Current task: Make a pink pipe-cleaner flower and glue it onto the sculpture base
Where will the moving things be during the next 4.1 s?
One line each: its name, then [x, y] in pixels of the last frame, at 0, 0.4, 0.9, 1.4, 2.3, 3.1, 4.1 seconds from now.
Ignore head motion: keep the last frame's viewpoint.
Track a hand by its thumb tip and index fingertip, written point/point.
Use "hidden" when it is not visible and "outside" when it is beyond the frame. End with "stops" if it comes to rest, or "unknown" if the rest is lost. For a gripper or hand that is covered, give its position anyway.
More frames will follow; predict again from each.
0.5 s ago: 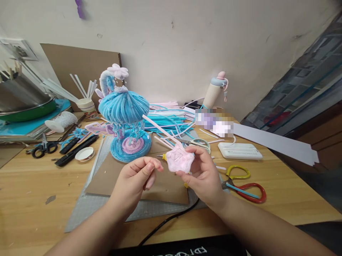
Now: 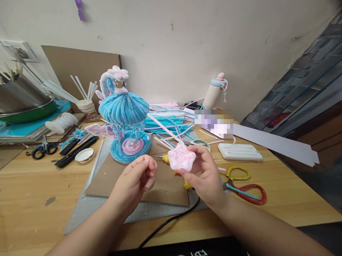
pink pipe-cleaner flower: [182, 159] [179, 162] [171, 168] [175, 167] [176, 169] [173, 169] [177, 168]
left hand: [153, 158]/[153, 171] [152, 159]/[144, 180] [170, 184]/[172, 180] [167, 179]/[172, 176] [164, 179]/[172, 176] [164, 179]/[171, 182] [159, 177]/[167, 177]
right hand: [177, 169]/[189, 151] [176, 175]/[186, 155] [173, 180]/[174, 163] [174, 179]/[179, 161] [172, 182]/[182, 161] [172, 182]/[179, 163] [179, 179]/[182, 161]

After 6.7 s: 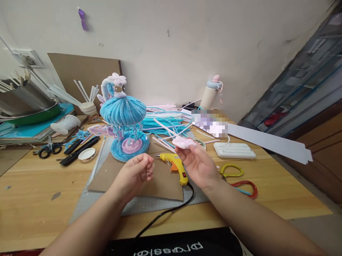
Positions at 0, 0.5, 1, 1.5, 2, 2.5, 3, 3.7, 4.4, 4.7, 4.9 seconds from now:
pink pipe-cleaner flower: [183, 143] [189, 149] [182, 166] [180, 166] [180, 165] [180, 165] [180, 165] [180, 165] [180, 166] [175, 174] [170, 180]
left hand: [153, 158]/[151, 164] [147, 172]/[143, 182] [131, 177]/[122, 182] [128, 167]/[132, 164] [127, 171]/[126, 184] [137, 181]/[134, 184] [136, 182]/[128, 189] [137, 177]/[138, 179] [139, 175]/[143, 169] [150, 173]/[149, 166] [167, 176]/[164, 167]
right hand: [190, 145]/[189, 140] [189, 160]/[198, 143] [181, 181]/[193, 159] [180, 181]/[192, 159] [179, 179]/[191, 158] [179, 179]/[191, 158] [180, 179]/[190, 158] [180, 179]/[191, 158] [180, 180]/[191, 159] [177, 189]/[184, 168] [176, 193]/[177, 174]

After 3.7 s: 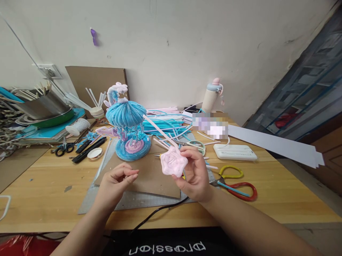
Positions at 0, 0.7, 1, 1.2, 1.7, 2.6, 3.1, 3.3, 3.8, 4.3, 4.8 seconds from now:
pink pipe-cleaner flower: [173, 162] [173, 163] [168, 170] [164, 175] [159, 177] [158, 166] [159, 163] [160, 164] [161, 166] stops
left hand: [137, 174]/[138, 175] [139, 172]/[143, 167] [147, 169]/[147, 164] [160, 171]/[160, 164] [161, 166]/[161, 163] [159, 160]/[157, 153] [160, 162]/[159, 155] [159, 161]/[158, 158] [157, 161]/[158, 160] [156, 166]/[160, 165] [158, 166]/[156, 166]
right hand: [174, 176]/[182, 156] [174, 177]/[182, 156] [170, 184]/[175, 164] [170, 187]/[168, 169] [166, 187]/[161, 168] [160, 168]/[160, 165] [163, 163]/[162, 160] [162, 164]/[162, 161] [161, 166]/[161, 163] [161, 168]/[161, 164] [162, 168]/[162, 166]

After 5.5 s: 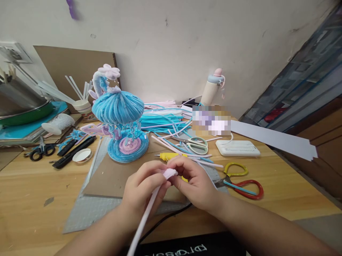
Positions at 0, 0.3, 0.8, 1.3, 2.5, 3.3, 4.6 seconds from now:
pink pipe-cleaner flower: [169, 174] [168, 171] [166, 173] [165, 173] [168, 171] [166, 172] [157, 169]
left hand: [164, 180]/[168, 183] [163, 173]/[163, 176] [161, 167]/[165, 168] [166, 169]/[165, 165] [164, 172]/[169, 171] [160, 171]/[164, 170] [164, 166]/[155, 159]
right hand: [168, 175]/[167, 173] [169, 175]/[169, 172] [166, 171]/[169, 170] [166, 169]/[168, 169] [171, 166]/[170, 168] [187, 148]/[187, 160] [166, 170]/[172, 172]

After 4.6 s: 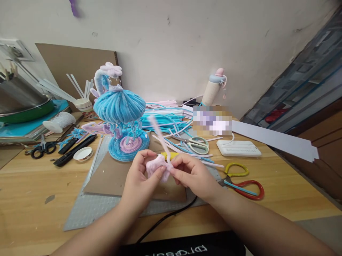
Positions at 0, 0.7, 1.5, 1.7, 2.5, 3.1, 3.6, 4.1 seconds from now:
pink pipe-cleaner flower: [158, 168] [159, 165] [165, 162] [168, 165] [157, 154] [154, 168] [144, 154] [152, 163]
yellow hot glue gun: [172, 156] [172, 156] [172, 156] [172, 156] [172, 156] [216, 157] [199, 159] [196, 162]
left hand: [165, 165]/[156, 158] [164, 163]/[160, 163] [163, 160]/[163, 162] [165, 162]/[161, 157] [156, 158]/[147, 148] [147, 172]/[144, 151] [137, 151]/[136, 140] [146, 159]/[147, 146]
right hand: [168, 169]/[173, 171] [165, 172]/[167, 178] [172, 164]/[176, 164] [169, 167]/[170, 166] [185, 161]/[196, 171] [204, 169]/[198, 156] [187, 169]/[182, 167] [184, 170]/[177, 164]

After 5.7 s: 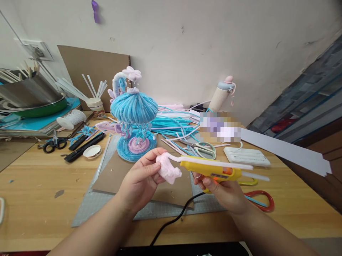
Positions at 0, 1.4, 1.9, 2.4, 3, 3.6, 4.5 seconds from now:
pink pipe-cleaner flower: [168, 168] [167, 169] [164, 167] [161, 167] stops
left hand: [162, 163]/[165, 153] [161, 164]/[165, 154] [159, 162]/[163, 152] [156, 161]/[162, 151] [154, 161]/[160, 151] stops

